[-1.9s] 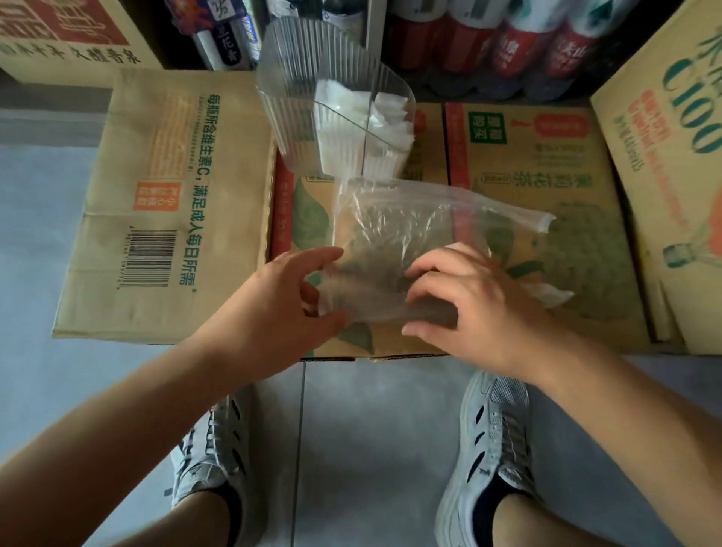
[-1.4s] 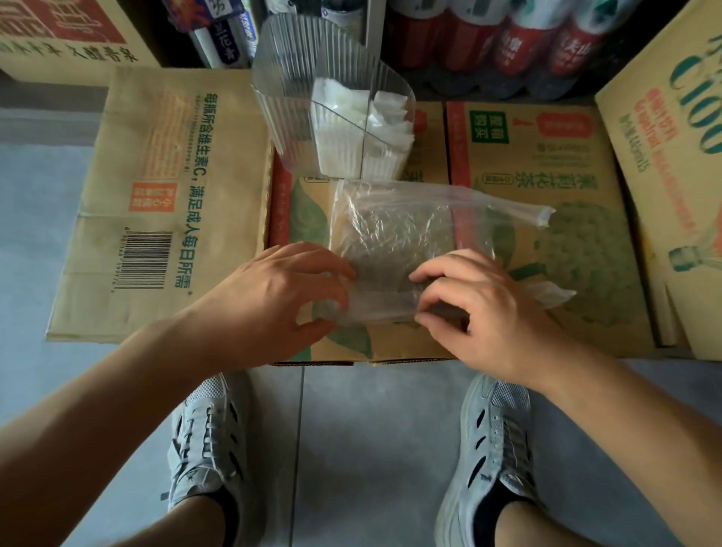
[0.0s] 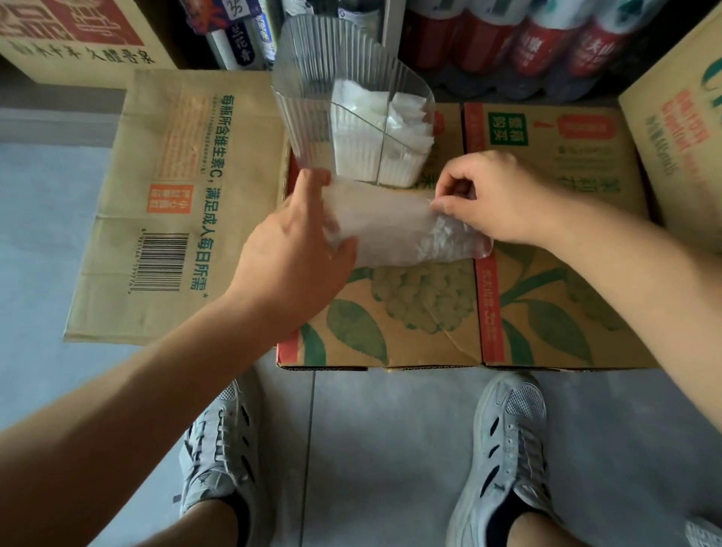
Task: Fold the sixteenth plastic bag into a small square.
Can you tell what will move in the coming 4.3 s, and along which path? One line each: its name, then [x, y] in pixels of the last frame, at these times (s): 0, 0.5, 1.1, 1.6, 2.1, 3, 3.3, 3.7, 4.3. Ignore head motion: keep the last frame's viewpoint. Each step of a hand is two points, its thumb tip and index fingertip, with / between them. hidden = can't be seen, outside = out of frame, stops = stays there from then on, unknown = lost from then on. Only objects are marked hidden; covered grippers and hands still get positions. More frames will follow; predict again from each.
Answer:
translucent plastic bag: [397, 226] [408, 228] [399, 224] [418, 228] [404, 227] [398, 214] [402, 213] [438, 198] [422, 215]
left hand: [351, 238]/[328, 179] [373, 250]/[380, 208] [391, 274]/[366, 207] [390, 281]/[369, 209] [380, 287]/[372, 244] [337, 233]/[356, 192] [364, 255]/[363, 201] [381, 283]/[365, 213] [380, 280]/[365, 214]
right hand: [428, 203]/[437, 206] [431, 196]/[439, 197] [400, 246]/[392, 217] [454, 253]/[464, 219] [426, 259]/[428, 254] [433, 192]/[443, 197] [435, 189]/[447, 196] [400, 250]/[389, 210] [457, 217]/[466, 180]

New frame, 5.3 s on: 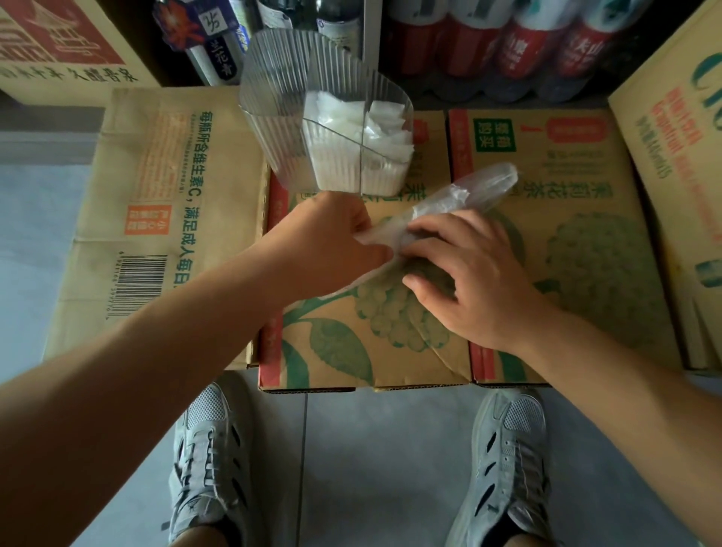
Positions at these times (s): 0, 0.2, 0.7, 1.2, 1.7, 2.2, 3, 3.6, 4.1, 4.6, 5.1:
translucent plastic bag: [412, 226] [410, 227] [410, 233] [424, 244] [441, 252] [425, 236] [435, 256] [431, 251] [430, 255] [437, 246] [416, 254]
left hand: [390, 249]/[357, 246] [394, 245]/[371, 232] [399, 279]/[411, 279] [363, 289]/[420, 257] [402, 332]/[412, 272] [414, 300]/[400, 252] [430, 301]/[412, 278] [417, 284]/[406, 288] [414, 293]/[404, 293] [409, 297]/[395, 256] [414, 305]/[417, 297]
right hand: [407, 276]/[406, 253] [408, 280]/[407, 250] [403, 303]/[396, 281] [449, 298]/[444, 297] [460, 261]/[451, 259] [424, 199]/[435, 191] [430, 217]/[438, 200] [422, 202]/[430, 191] [431, 201]/[443, 209] [459, 189]/[471, 202] [444, 196]/[454, 209]

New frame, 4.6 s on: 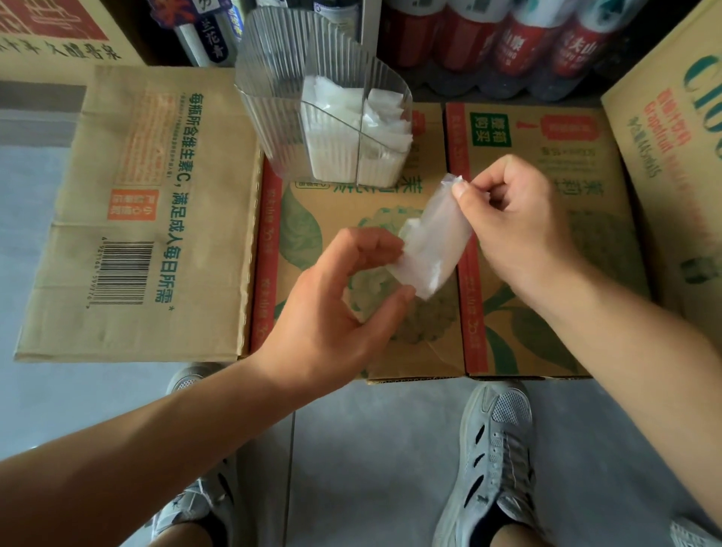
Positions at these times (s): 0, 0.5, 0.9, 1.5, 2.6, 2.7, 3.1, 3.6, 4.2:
translucent plastic bag: [433, 239] [413, 246] [405, 231] [427, 237] [402, 279] [402, 277] [393, 265] [386, 261] [368, 220]
left hand: [406, 288]/[394, 247] [410, 297]/[413, 289] [395, 293]/[404, 283] [385, 275]/[393, 331] [398, 295]/[417, 273] [396, 277]/[415, 267] [387, 263]/[397, 253] [375, 232]/[380, 247] [371, 238]/[362, 224]
right hand: [456, 182]/[468, 195] [442, 188]/[452, 202] [445, 212]/[453, 180] [432, 229]/[443, 223] [400, 264]/[411, 256] [397, 264]/[413, 252] [399, 255]/[398, 248] [385, 252]/[401, 255] [389, 226]/[377, 219]

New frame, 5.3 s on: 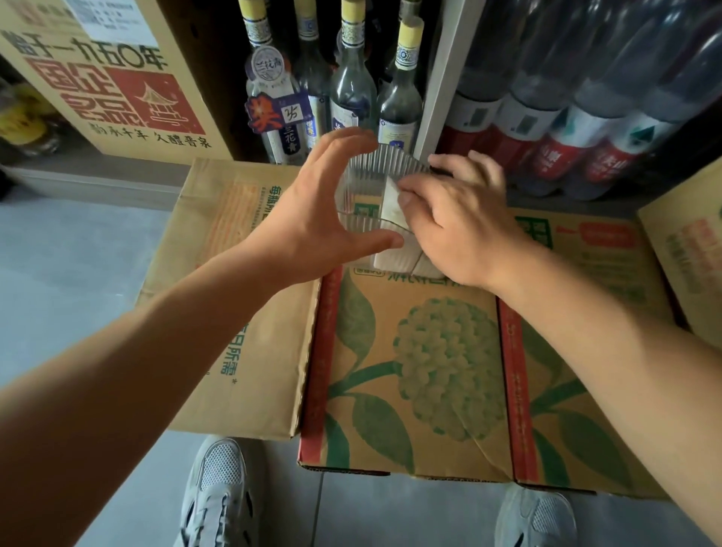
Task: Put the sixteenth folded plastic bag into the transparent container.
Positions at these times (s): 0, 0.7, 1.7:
translucent plastic bag: [395, 205] [402, 218] [405, 221]
left hand: [404, 237]/[374, 151] [400, 234]/[372, 152] [385, 250]/[324, 158]
right hand: [403, 190]/[395, 190] [389, 271]/[400, 190] [470, 276]/[481, 277]

